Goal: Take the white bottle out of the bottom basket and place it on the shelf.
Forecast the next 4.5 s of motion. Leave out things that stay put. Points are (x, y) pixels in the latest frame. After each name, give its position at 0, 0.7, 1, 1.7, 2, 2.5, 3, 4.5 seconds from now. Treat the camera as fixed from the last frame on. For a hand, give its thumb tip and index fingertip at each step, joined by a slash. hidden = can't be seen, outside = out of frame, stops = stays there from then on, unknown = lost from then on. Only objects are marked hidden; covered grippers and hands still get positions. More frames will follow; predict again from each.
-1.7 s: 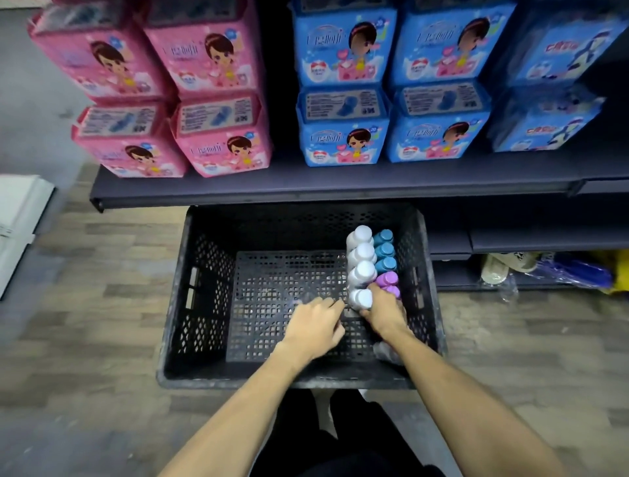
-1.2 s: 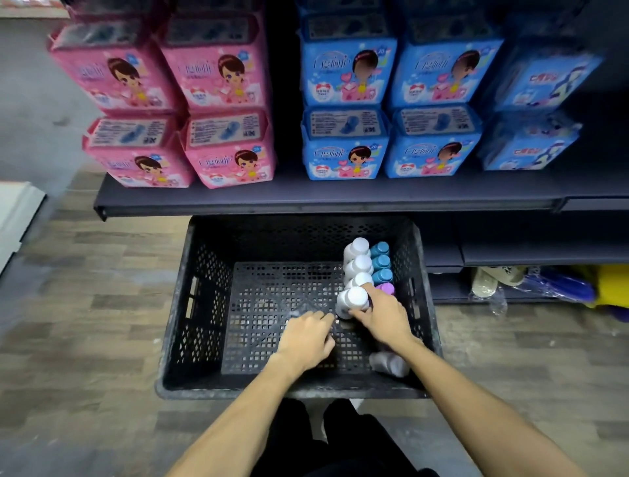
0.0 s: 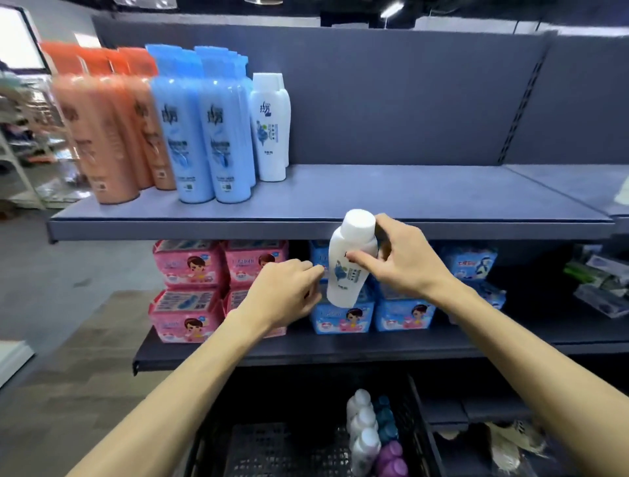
white shampoo bottle: (350, 259) (334, 141) (335, 142) (327, 144) (300, 142) (274, 136) (273, 134) (268, 149)
left hand: (314, 290)/(308, 287) (295, 163)/(291, 165) (290, 152)/(290, 151) (257, 194)/(252, 191) (260, 182)/(253, 187) (261, 181)/(251, 186) (262, 183)/(252, 183) (361, 200)/(343, 194)
right hand: (349, 253)/(367, 243) (334, 111)/(338, 94) (334, 112)/(337, 103) (325, 193)/(328, 169) (297, 189)/(304, 170) (275, 184)/(283, 170) (273, 181)/(283, 173) (380, 193)/(386, 176)

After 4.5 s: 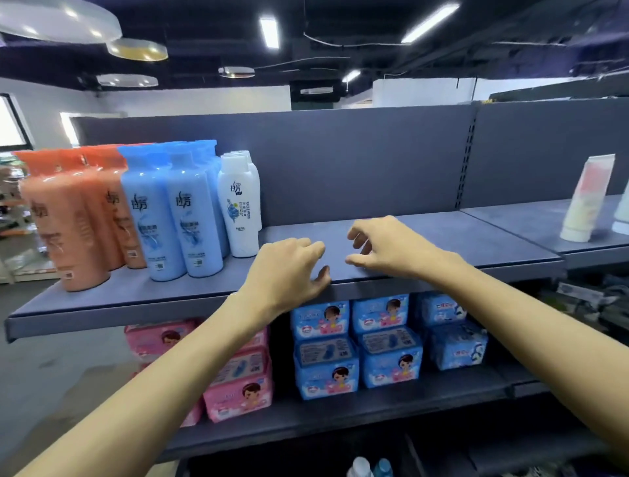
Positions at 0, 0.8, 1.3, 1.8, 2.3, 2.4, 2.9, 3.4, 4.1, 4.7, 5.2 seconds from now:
white shampoo bottle: hidden outside outside outside outside outside outside (347, 448) (342, 334) (303, 210) (273, 213)
left hand: (327, 266)/(310, 261) (353, 434)/(341, 423) outside outside outside outside outside (329, 475)/(320, 459) (325, 348)/(316, 340) (286, 225)/(276, 223) (256, 242)/(246, 242)
right hand: (346, 256)/(350, 239) (375, 410)/(380, 397) outside outside outside outside outside (345, 460)/(355, 438) (335, 325)/(347, 314) (289, 188)/(304, 180) (258, 194)/(273, 188)

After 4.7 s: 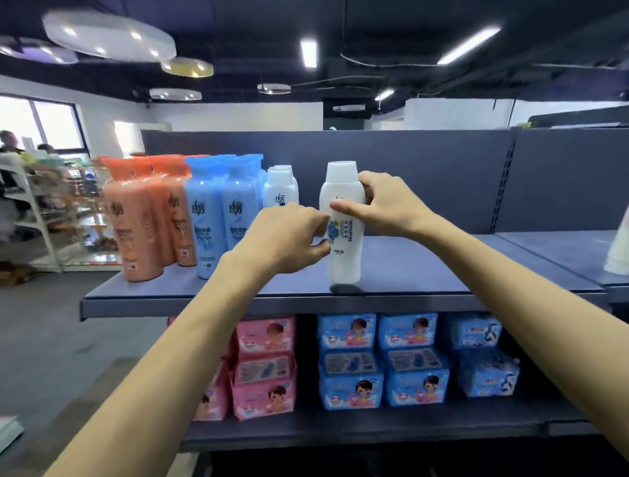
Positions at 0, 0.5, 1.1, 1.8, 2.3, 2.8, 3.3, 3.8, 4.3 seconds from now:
white shampoo bottle: (342, 223) (312, 225) (303, 227) (281, 225) (278, 209) stops
left hand: (328, 237)/(319, 234) (297, 250)/(287, 249) (274, 259)/(266, 261) (266, 260)/(260, 253) (286, 262)/(282, 251) (337, 340)/(335, 328) (359, 425)/(356, 415) outside outside
right hand: (333, 203)/(346, 196) (302, 206)/(315, 201) (294, 257)/(307, 248) (282, 265)/(291, 258) (302, 268)/(316, 256) (367, 338)/(373, 324) (388, 426)/(392, 408) outside outside

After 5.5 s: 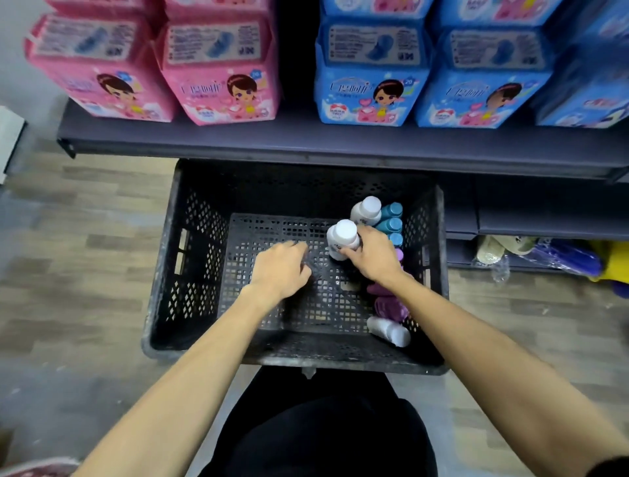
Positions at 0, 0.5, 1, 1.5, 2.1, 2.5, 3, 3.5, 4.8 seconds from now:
white shampoo bottle: (342, 240) (355, 192) (378, 125) outside hidden hidden hidden hidden hidden
left hand: (306, 261)/(303, 252) (310, 200)/(307, 191) (297, 110)/(298, 103) outside unknown
right hand: (342, 248)/(349, 235) (353, 196)/(366, 174) (377, 135)/(405, 117) outside unknown

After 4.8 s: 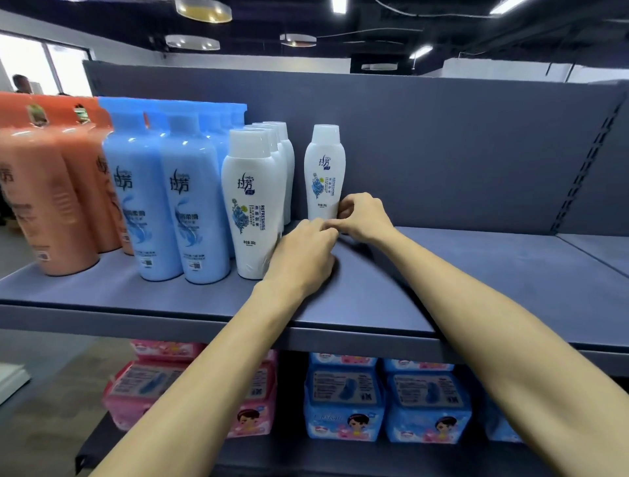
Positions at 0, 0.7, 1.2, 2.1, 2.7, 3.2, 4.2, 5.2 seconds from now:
white shampoo bottle: (324, 175) (315, 174) (310, 180) stops
white shampoo bottle: outside outside outside outside outside outside outside (352, 439)
left hand: (323, 245)/(326, 240) (326, 245)/(330, 240) (329, 246)/(335, 236) (362, 372)/(358, 360) outside outside outside (312, 450)/(297, 445)
right hand: (325, 226)/(339, 221) (320, 222)/(332, 215) (346, 230)/(353, 222) (392, 398)/(404, 387) outside outside outside (341, 445)/(365, 398)

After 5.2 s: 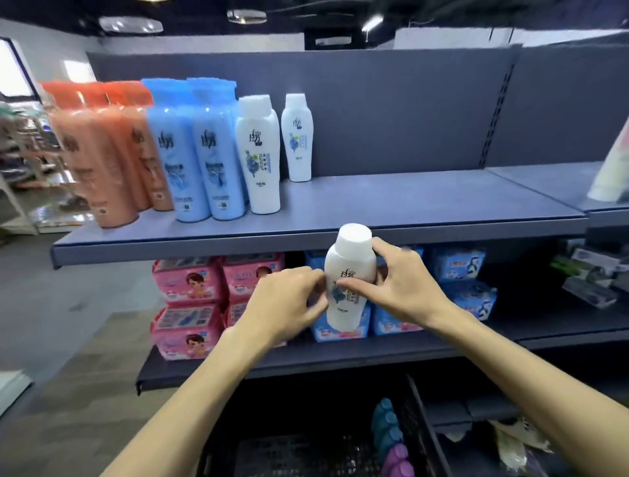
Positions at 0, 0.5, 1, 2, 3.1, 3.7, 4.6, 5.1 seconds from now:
white shampoo bottle: (349, 277) (349, 181) (341, 164) (331, 162) (307, 147) (298, 140) stops
left hand: (325, 296)/(315, 296) (317, 203)/(309, 204) (314, 186)/(315, 175) (297, 197)/(298, 183) (307, 191)/(304, 187) (313, 185)/(314, 179) (315, 186)/(309, 188) (337, 236)/(329, 235)
right hand: (343, 282)/(354, 259) (337, 177)/(352, 155) (332, 151)/(344, 134) (331, 208)/(333, 188) (310, 187)/(319, 182) (305, 182)/(312, 177) (315, 172)/(324, 163) (359, 219)/(362, 201)

